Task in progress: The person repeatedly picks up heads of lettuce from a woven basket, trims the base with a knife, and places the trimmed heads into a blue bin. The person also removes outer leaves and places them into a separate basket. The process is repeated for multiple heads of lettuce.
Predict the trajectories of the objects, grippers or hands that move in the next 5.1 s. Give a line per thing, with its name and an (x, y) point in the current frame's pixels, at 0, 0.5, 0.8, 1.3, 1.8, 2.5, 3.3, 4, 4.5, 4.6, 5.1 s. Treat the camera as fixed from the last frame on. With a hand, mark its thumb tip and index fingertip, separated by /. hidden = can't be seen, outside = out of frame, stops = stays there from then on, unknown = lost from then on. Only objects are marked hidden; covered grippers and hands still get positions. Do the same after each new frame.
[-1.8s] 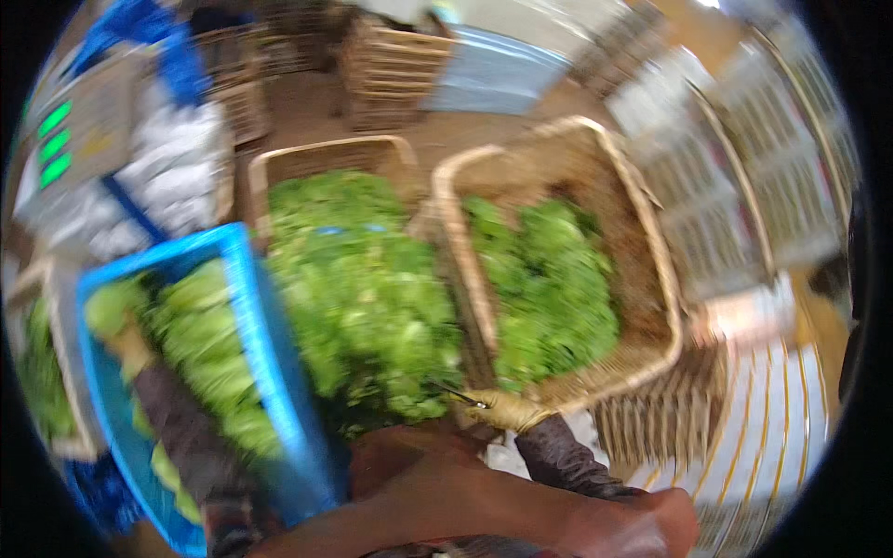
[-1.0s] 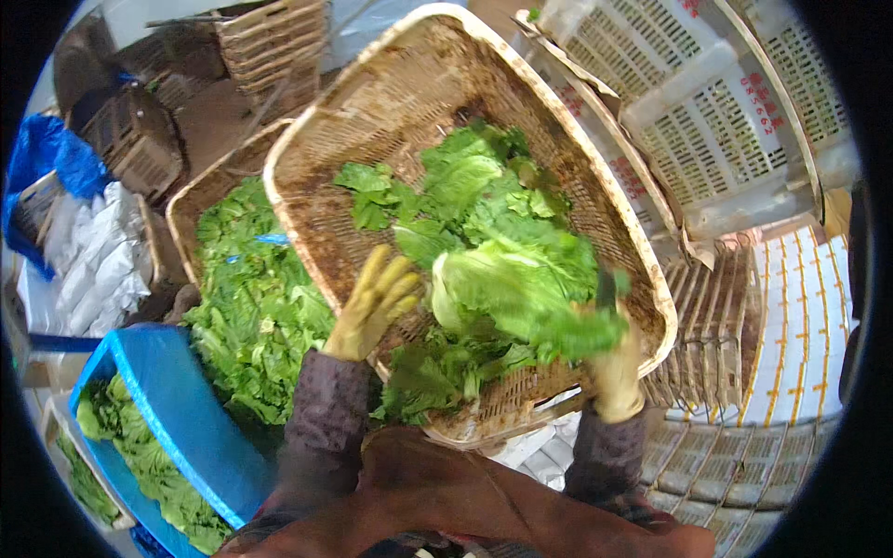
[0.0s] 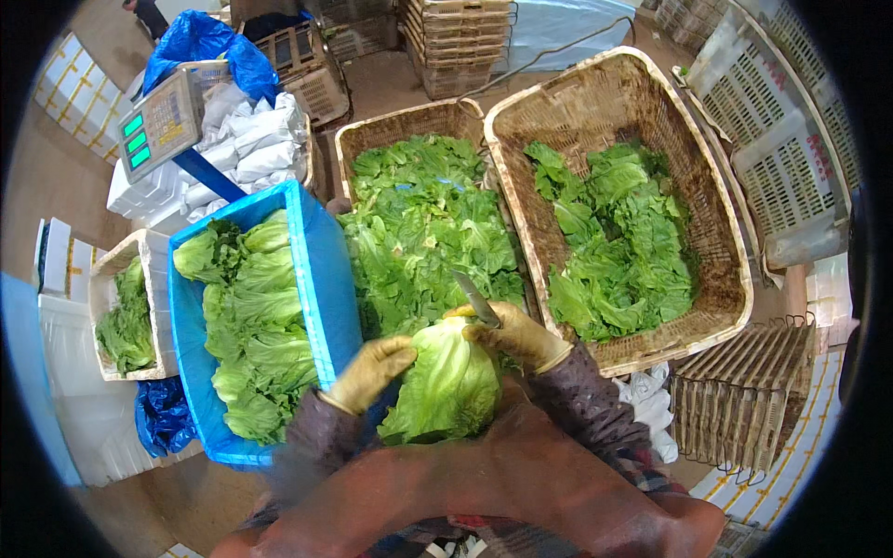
knife: (477, 301) (519, 217) (568, 188) (456, 242) (483, 239) (256, 335) (606, 238) (575, 224) (531, 207) (418, 297) (426, 292)
lettuce head: (444, 381) (478, 319) (453, 293) (414, 333) (398, 346) (251, 416) hidden hidden hidden hidden hidden
lettuce head: hidden hidden hidden hidden hidden hidden (633, 219) (546, 216) (412, 297) (397, 320) (383, 325)
left hand: (414, 355)/(418, 328) (466, 278)/(481, 270) (394, 251)/(446, 226) (368, 338)/(419, 299) (378, 345)/(402, 293) (262, 450)/(231, 400) (554, 313)/(554, 275) (537, 273)/(539, 247) (421, 309)/(402, 277) (405, 327)/(386, 292) (357, 324)/(342, 288)
right hand: (465, 337)/(448, 320) (520, 254)/(518, 260) (558, 213)/(564, 194) (430, 275)/(424, 236) (462, 262)/(457, 253) (279, 348)/(259, 319) (614, 251)/(611, 230) (601, 265)/(594, 243) (502, 252)/(498, 240) (466, 288)/(462, 273) (432, 287)/(424, 274)

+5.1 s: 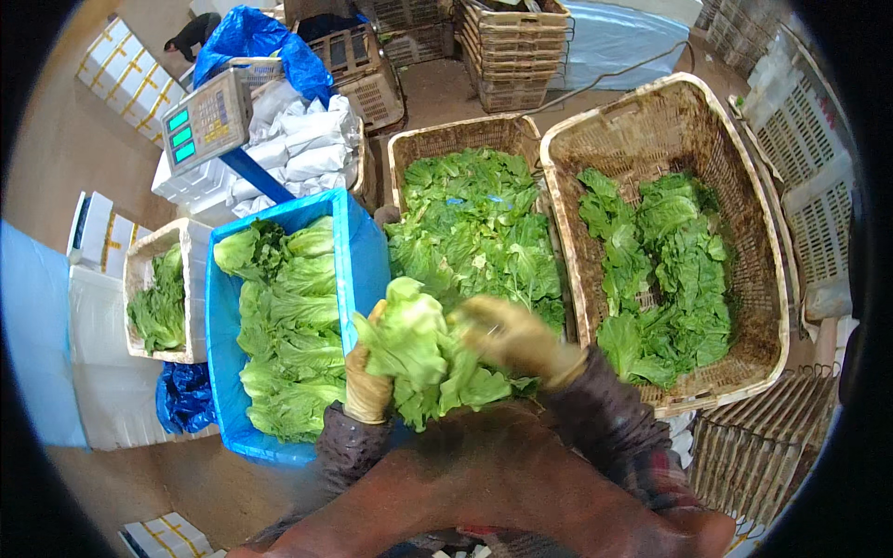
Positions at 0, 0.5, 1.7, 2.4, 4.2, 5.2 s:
knife: (472, 322) (528, 310) (570, 260) (270, 270) hidden (563, 338)
lettuce head: (421, 349) (512, 400) (457, 338) (233, 318) (249, 295) (249, 295)
lettuce head: hidden (642, 337) hidden hidden (631, 362) (504, 408)
left hand: (395, 344)/(385, 304) (479, 311)/(470, 272) (407, 311)/(472, 286) (239, 313)/(202, 327) (508, 308)/(501, 290) (496, 351)/(510, 335)
right hand: (478, 320)/(472, 302) (533, 343)/(511, 343) (552, 296)/(548, 275) (268, 308)/(277, 277) (673, 338)/(668, 330) (534, 359)/(547, 344)

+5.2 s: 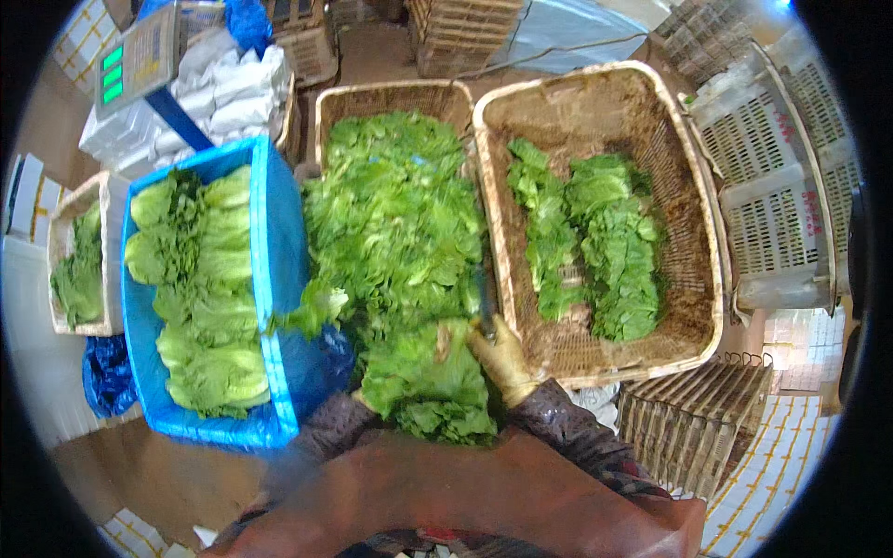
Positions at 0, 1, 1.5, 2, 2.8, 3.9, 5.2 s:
knife: (484, 304) (523, 267) (464, 283) (482, 186) (417, 211) (275, 451) (588, 194)
lettuce head: (423, 377) (414, 373) (439, 377) (394, 330) (335, 389) (171, 313) hidden
left hand: (414, 314)/(428, 299) (412, 349)/(423, 334) (377, 290)/(373, 283) (393, 293)/(421, 264) (339, 390)/(337, 340) (183, 307)/(162, 331) (578, 216)/(569, 183)
right hand: (454, 325)/(467, 310) (521, 302)/(516, 276) (489, 311)/(454, 322) (492, 243)/(479, 218) (401, 244)/(409, 208) (242, 389)/(225, 402) (588, 202)/(597, 196)

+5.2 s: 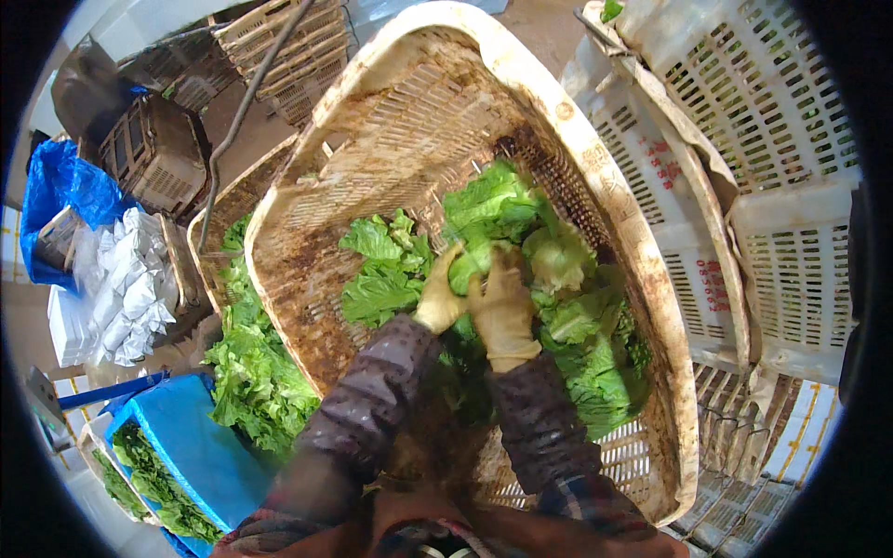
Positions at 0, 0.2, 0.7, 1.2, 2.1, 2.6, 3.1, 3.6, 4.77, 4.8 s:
knife: (413, 387) (449, 322) hidden hidden hidden (192, 504) hidden hidden (247, 454) (240, 464)
lettuce head: (481, 265) (365, 342) (253, 539) outside (282, 551) (218, 548) (194, 548) (210, 547) stops
left hand: (479, 298)/(452, 247) (398, 379)/(358, 314) (256, 536)/(214, 472) outside/(258, 527) (235, 515)/(262, 492) outside/(204, 541) (201, 540)/(207, 552) (212, 530)/(196, 533) (252, 519)/(197, 444) (254, 521)/(201, 455)
right hand: (479, 289)/(495, 263) (416, 360)/(426, 295) (275, 505)/(257, 478) outside/(261, 530) (306, 456)/(294, 399) (225, 543)/(205, 494) (181, 501)/(161, 484) (319, 477)/(287, 468) (252, 480)/(245, 438) (248, 484)/(241, 443)

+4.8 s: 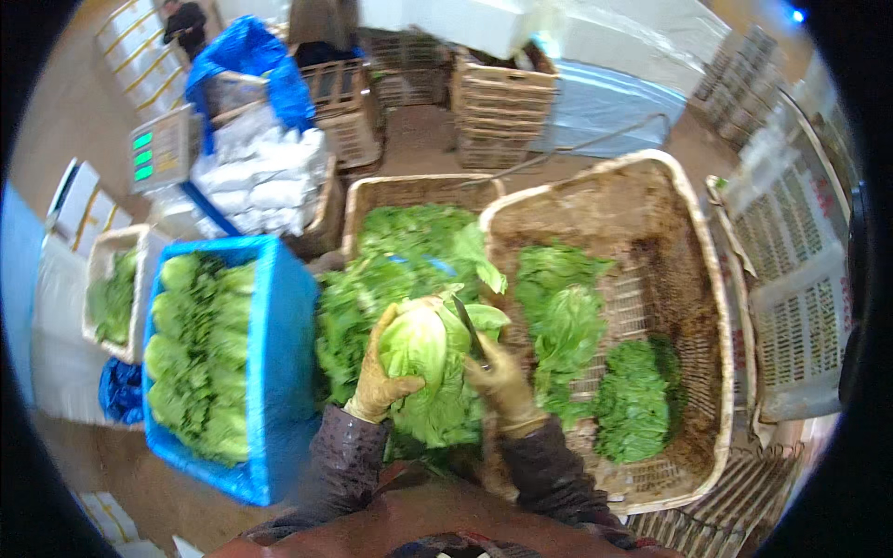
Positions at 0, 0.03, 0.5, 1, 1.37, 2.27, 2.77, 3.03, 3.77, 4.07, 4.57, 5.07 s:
knife: (470, 332) (455, 335) (414, 377) (422, 387) (430, 398) (375, 406) (385, 381) (433, 346) hidden hidden hidden hidden
lettuce head: (430, 360) (407, 366) (306, 464) (389, 474) (408, 481) (337, 471) (349, 473) (349, 470) (197, 459) (164, 446) (180, 430) (183, 439)
left hand: (426, 385)/(398, 303) (409, 394)/(385, 315) (291, 483)/(294, 414) (336, 440)/(355, 405) (347, 368)/(339, 348) (327, 436)/(364, 413) (337, 450)/(373, 428) (329, 440)/(371, 421) (190, 467)/(192, 435) (173, 443)/(155, 445) (192, 424)/(167, 425) (253, 408)/(213, 396)
right hand: (461, 352)/(468, 323) (459, 351)/(466, 322) (397, 410)/(407, 399) (398, 430)/(399, 417) (428, 430)/(410, 427) (393, 436)/(396, 416) (390, 425)/(393, 421) (427, 394)/(422, 387) (276, 341)/(279, 302) (178, 397)/(167, 367) (197, 410)/(183, 385) (556, 274)/(562, 241)

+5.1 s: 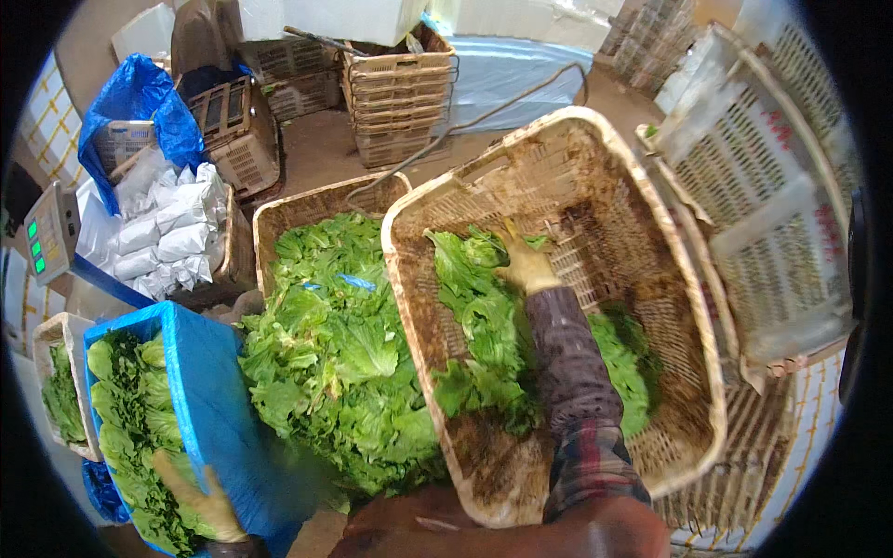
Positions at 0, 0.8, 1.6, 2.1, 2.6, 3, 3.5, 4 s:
knife: hidden (598, 239) hidden hidden hidden (369, 470) (373, 471) (374, 383)
lettuce head: (494, 335) (513, 325) (504, 376) (270, 486) (257, 530) (336, 556) (361, 544) (262, 507)
left hand: (201, 470)/(161, 463) (469, 331)/(469, 317) (456, 389)/(454, 322) (298, 507)/(242, 414) (297, 557)/(211, 472) (295, 514)/(278, 464) (279, 475)/(284, 447) (226, 476)/(270, 443)
right hand: (496, 274)/(499, 235) (558, 267)/(568, 252) (540, 347)/(542, 299) (396, 449)/(407, 400) (337, 493)/(349, 472) (368, 507)/(349, 494) (365, 507)/(369, 490) (363, 437)/(360, 378)

